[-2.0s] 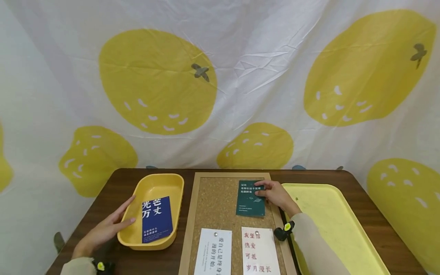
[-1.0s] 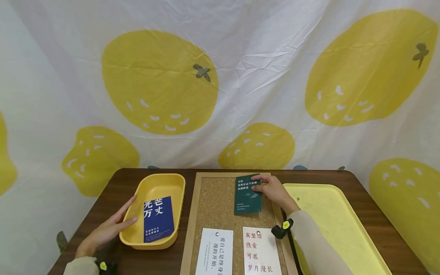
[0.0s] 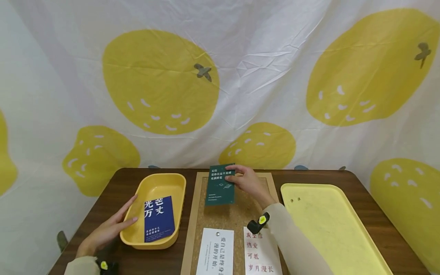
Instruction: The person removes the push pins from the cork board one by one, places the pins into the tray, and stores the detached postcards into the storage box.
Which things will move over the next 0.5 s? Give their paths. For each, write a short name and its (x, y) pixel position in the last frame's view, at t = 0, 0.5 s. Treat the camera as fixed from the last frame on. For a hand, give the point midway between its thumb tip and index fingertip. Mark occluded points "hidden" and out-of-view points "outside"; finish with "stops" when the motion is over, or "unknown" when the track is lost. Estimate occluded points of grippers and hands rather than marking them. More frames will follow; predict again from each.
dark green postcard: (221, 185) (204, 186)
right hand: (228, 171) (213, 172)

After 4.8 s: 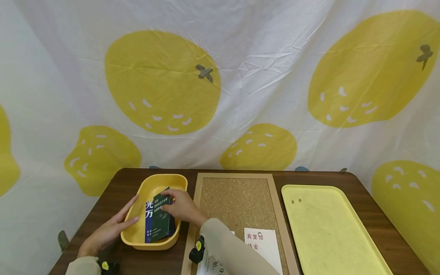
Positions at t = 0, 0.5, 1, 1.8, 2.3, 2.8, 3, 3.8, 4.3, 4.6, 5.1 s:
right hand: (167, 198) (168, 197) (170, 194) (173, 193) (179, 191) (190, 193) (192, 196) (206, 212) (217, 224) (220, 226) (220, 227)

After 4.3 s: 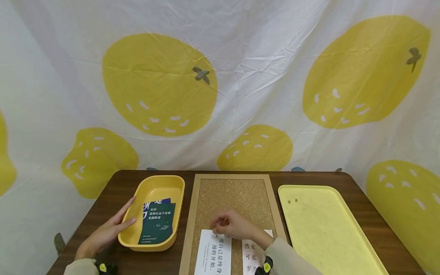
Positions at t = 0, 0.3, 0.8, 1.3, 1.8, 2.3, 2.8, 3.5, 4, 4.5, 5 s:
left hand: (145, 203) (145, 203) (145, 203) (145, 202) (143, 197) (150, 193) (171, 197) (201, 223) (215, 242) (222, 267) unknown

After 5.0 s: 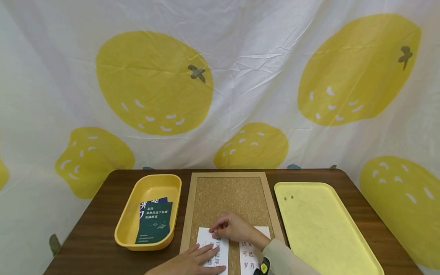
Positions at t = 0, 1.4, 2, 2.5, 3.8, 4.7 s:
small metal push pin: (212, 232) (213, 232) (213, 232) (213, 232) (212, 229) (227, 217)
right hand: (214, 229) (215, 229) (216, 229) (216, 228) (216, 225) (231, 212)

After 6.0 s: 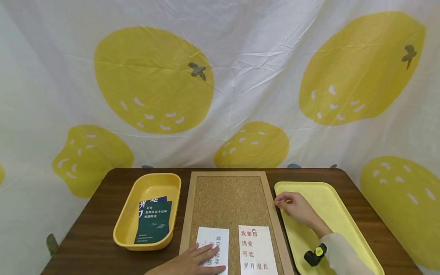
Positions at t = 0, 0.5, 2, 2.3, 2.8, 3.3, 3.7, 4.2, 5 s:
small metal push pin: (276, 203) (285, 205) stops
right hand: (275, 199) (283, 200) (286, 200) (285, 198) (270, 198) (247, 205) (234, 216) (226, 224) (227, 225)

